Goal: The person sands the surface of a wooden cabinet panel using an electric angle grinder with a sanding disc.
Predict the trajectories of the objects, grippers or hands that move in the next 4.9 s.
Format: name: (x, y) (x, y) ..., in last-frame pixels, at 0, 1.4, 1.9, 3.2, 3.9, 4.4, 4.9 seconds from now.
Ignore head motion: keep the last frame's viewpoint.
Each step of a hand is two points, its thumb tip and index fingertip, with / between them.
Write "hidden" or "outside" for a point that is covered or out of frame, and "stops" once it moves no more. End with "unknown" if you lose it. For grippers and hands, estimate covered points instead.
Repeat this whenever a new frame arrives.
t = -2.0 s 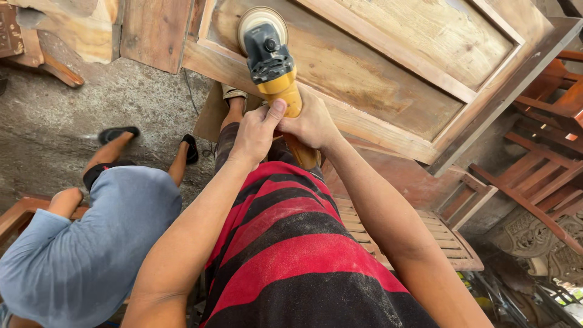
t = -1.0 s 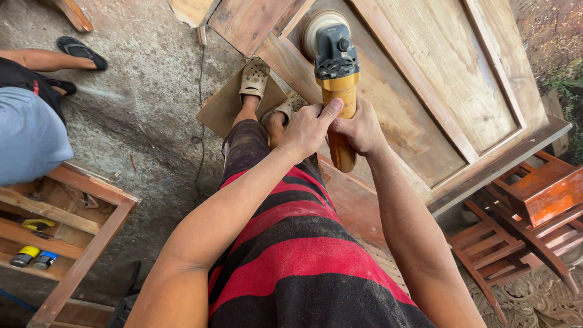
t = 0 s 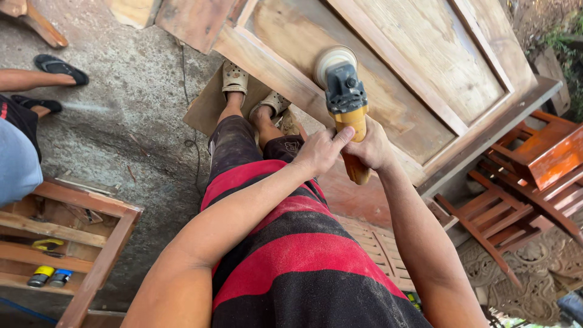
yellow and grey angle grinder: (349, 116) (389, 147) (380, 143) (343, 122) (341, 95) (356, 109) (313, 62)
left hand: (352, 129)/(342, 141) (391, 160)/(377, 166) (379, 156)/(365, 162) (343, 130)/(328, 144) (341, 102)/(337, 125) (360, 118)/(346, 130) (316, 70)/(323, 86)
right hand: (342, 143)/(345, 125) (380, 169)/(382, 154) (371, 167)/(372, 149) (338, 143)/(337, 126) (333, 115)/(334, 105) (350, 131)/(347, 118) (312, 94)/(309, 72)

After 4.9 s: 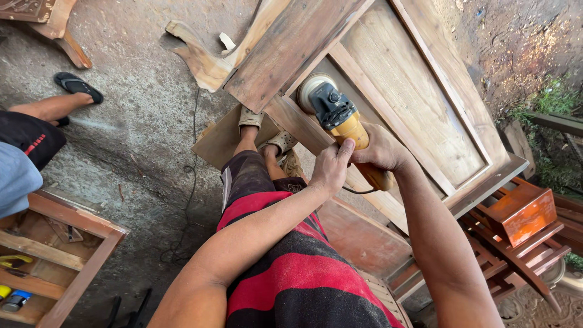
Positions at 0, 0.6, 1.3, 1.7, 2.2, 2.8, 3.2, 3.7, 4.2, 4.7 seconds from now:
yellow and grey angle grinder: (347, 130) (345, 128) (346, 124) (337, 120) (365, 164) (382, 170) (383, 180) (366, 165) (391, 197) (352, 159)
left hand: (351, 138)/(350, 147) (349, 138)/(350, 147) (351, 134)/(346, 150) (340, 128)/(339, 139) (366, 171)/(355, 179) (382, 175)/(365, 182) (390, 184)/(360, 189) (368, 167)/(359, 176) (397, 200)/(367, 200) (355, 164)/(343, 170)
right hand: (346, 156)/(343, 137) (343, 156)/(340, 136) (343, 156)/(340, 137) (335, 147)/(333, 131) (357, 180)/(355, 169) (371, 184)/(369, 175) (373, 192)/(368, 184) (358, 183)/(359, 169) (385, 206)/(380, 198) (346, 178)/(347, 164)

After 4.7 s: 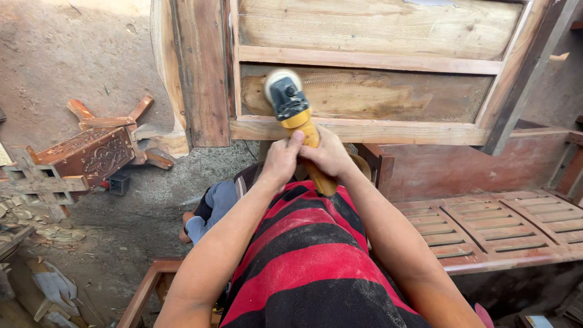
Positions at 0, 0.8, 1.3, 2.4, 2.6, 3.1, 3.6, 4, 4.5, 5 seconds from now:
yellow and grey angle grinder: (299, 127) (333, 133) (301, 125) (308, 129) (274, 120) (261, 120) (315, 118) (365, 126) (301, 123) (300, 121)
left hand: (299, 131)/(306, 138) (336, 135)/(324, 150) (301, 130)/(303, 144) (310, 133)/(308, 148) (274, 128)/(284, 140) (257, 124)/(273, 139) (316, 122)/(320, 140) (368, 127)/(355, 145) (302, 127)/(300, 143) (301, 122)/(304, 140)
right hand: (297, 149)/(299, 133) (333, 145)/(329, 137) (297, 146)/(298, 134) (309, 147)/(306, 138) (275, 144)/(273, 130) (262, 143)/(264, 131) (314, 139)/(315, 131) (362, 143)/(358, 139) (300, 140)/(297, 130) (298, 141)/(299, 128)

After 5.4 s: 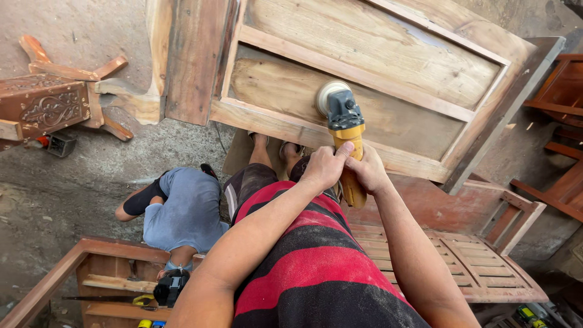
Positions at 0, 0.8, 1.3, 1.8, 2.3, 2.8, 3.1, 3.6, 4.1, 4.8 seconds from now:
yellow and grey angle grinder: (347, 139) (262, 124) (246, 114) (246, 120) (252, 112) (263, 125) (279, 130) (339, 145) (299, 141) (335, 144)
left hand: (350, 143)/(337, 159) (263, 130)/(277, 144) (244, 120)/(267, 133) (242, 128)/(265, 133) (247, 118)/(269, 133) (262, 133)/(270, 149) (277, 131)/(283, 148) (342, 146)/(329, 164) (299, 143)/(290, 159) (337, 143)/(323, 158)
right hand: (344, 159)/(341, 150) (267, 150)/(270, 138) (252, 142)/(254, 123) (256, 145)/(258, 129) (261, 139)/(260, 123) (266, 151)/(265, 140) (278, 153)/(277, 143) (334, 162)/(332, 156) (295, 164)/(293, 151) (326, 162)/(324, 154)

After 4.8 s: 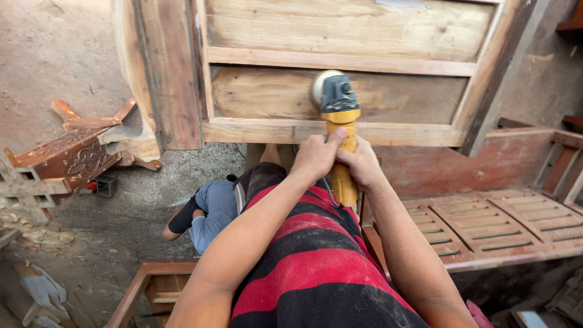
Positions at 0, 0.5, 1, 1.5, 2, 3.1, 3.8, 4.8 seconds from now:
yellow and grey angle grinder: (341, 130) (305, 130) (265, 123) (372, 130) (291, 130) (317, 136) (340, 134) (337, 130)
left hand: (341, 129)/(332, 146) (308, 135)/(302, 153) (262, 127)/(276, 138) (375, 129)/(362, 147) (293, 134)/(290, 147) (315, 142)/(310, 155) (339, 136)/(331, 153) (337, 130)/(329, 147)
right hand: (334, 151)/(332, 142) (303, 153)/(302, 141) (266, 149)/(269, 134) (364, 148)/(361, 141) (291, 150)/(290, 136) (313, 156)/(310, 147) (333, 153)/(330, 143) (331, 150)/(329, 139)

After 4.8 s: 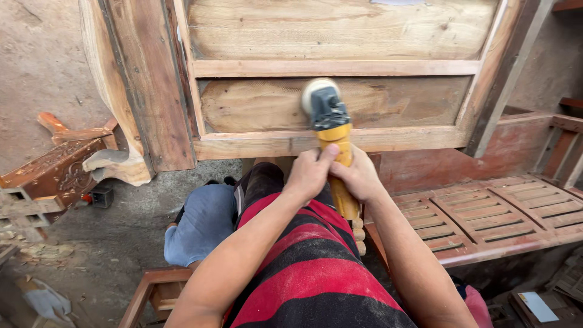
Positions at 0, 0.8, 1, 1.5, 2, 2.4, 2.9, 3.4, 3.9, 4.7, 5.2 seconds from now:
yellow and grey angle grinder: (334, 143) (323, 144) (361, 146) (277, 138) (397, 135) (329, 147) (411, 143) (377, 155) (445, 135) (460, 138) (448, 150)
left hand: (333, 144)/(327, 160) (321, 147)/(320, 155) (363, 144)/(350, 157) (278, 144)/(288, 151) (403, 132)/(380, 150) (332, 155)/(326, 164) (415, 143)/(394, 157) (378, 160)/(363, 168) (448, 134)/(417, 152) (465, 138)/(437, 138) (463, 153)/(437, 151)
right hand: (327, 165)/(326, 152) (316, 165)/(317, 151) (354, 161)/(350, 154) (282, 166)/(283, 147) (391, 154)/(383, 146) (331, 172)/(327, 154) (412, 165)/(402, 152) (384, 174)/(376, 156) (445, 157)/(436, 142) (461, 157)/(451, 141) (449, 163)/(444, 148)

